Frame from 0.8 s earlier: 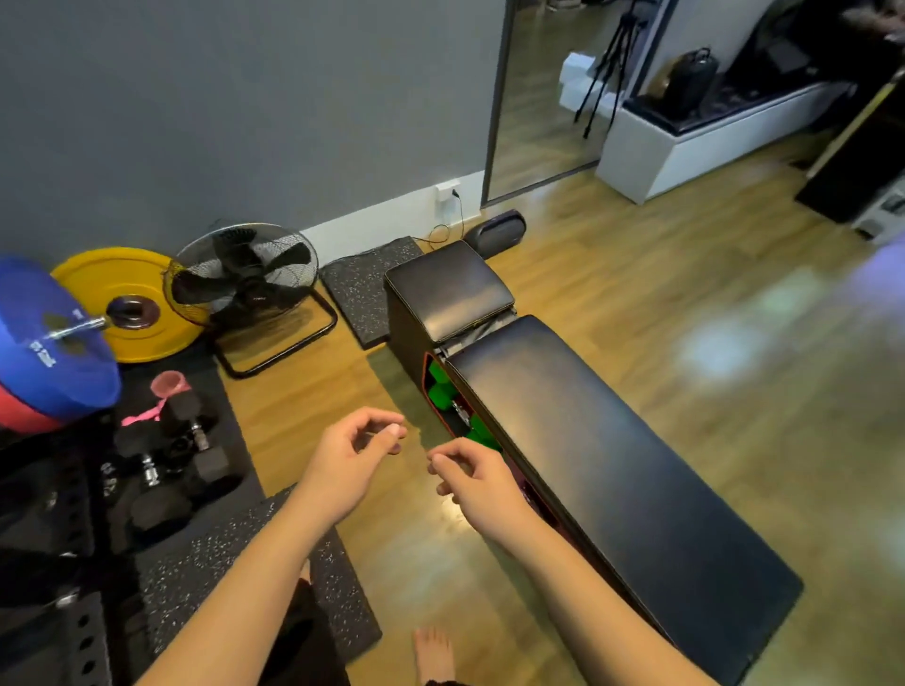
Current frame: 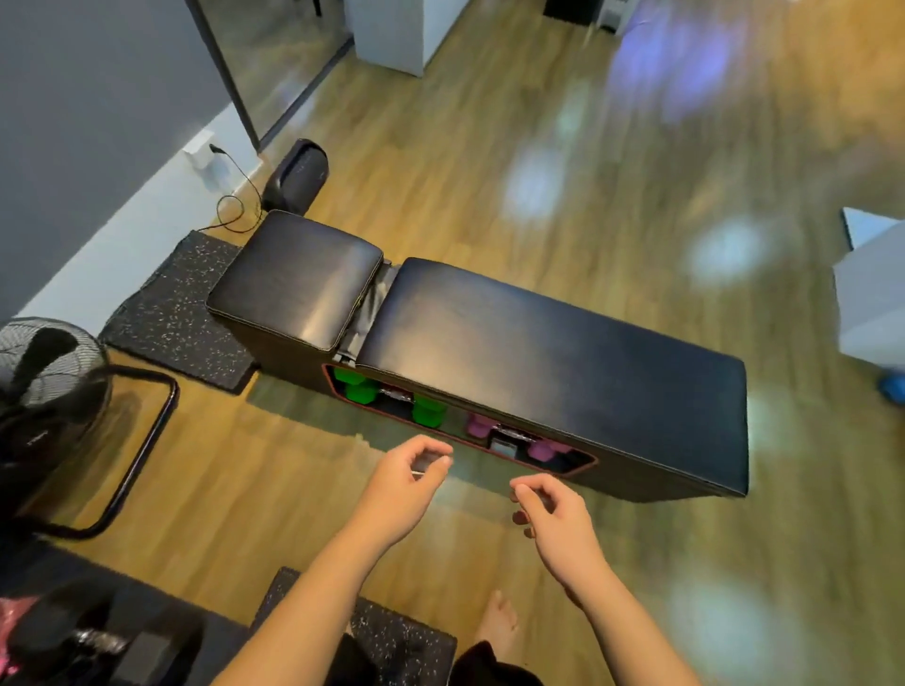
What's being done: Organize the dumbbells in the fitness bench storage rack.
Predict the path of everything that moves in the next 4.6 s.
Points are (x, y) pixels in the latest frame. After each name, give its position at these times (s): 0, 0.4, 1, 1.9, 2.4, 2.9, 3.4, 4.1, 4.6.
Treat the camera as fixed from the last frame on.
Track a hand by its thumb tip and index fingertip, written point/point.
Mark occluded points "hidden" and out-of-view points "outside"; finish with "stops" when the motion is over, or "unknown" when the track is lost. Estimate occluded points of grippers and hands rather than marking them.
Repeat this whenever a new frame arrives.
large pink hex dumbbell: (515, 436) (515, 436) (521, 434) (525, 422) (528, 418) stops
left hand: (446, 463)/(455, 459) (488, 442)/(481, 429) (507, 426)/(489, 418) (507, 425)/(488, 400) (509, 427)/(489, 401) (496, 441)/(485, 415) (510, 447)/(486, 434) (497, 437)/(484, 421) (497, 435)/(486, 425)
right hand: (518, 492)/(508, 495) (536, 470)/(538, 469) (537, 437)/(582, 425) (539, 434)/(579, 423) (538, 432)/(577, 420) (525, 459)/(557, 447) (521, 451)/(552, 432) stops

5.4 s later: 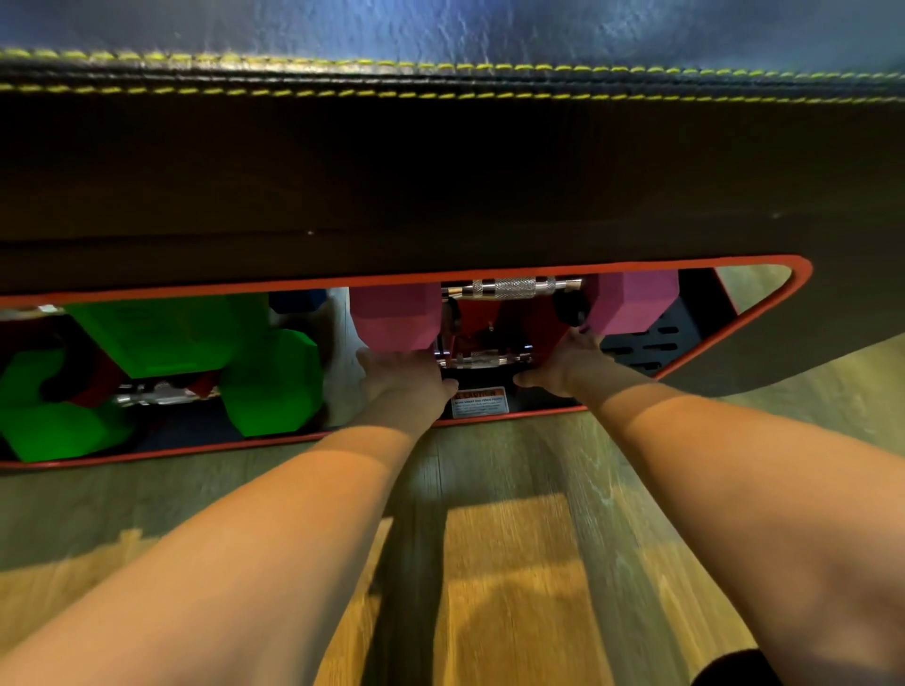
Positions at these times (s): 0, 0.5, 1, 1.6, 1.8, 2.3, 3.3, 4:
large green hex dumbbell: (71, 317) (71, 317) (71, 317) (51, 289) (56, 288) (59, 286) (74, 283) (74, 283)
left hand: (454, 381)/(423, 364) (420, 381)/(409, 360) (187, 437)/(176, 449) outside outside outside (123, 419)/(33, 353) (110, 420)/(25, 358)
right hand: (503, 380)/(551, 319) (509, 387)/(562, 353) (206, 492)/(254, 404) (84, 373)/(190, 262) (94, 345)/(214, 245) (104, 354)/(203, 252) (225, 416)/(260, 341) (225, 413)/(248, 347)

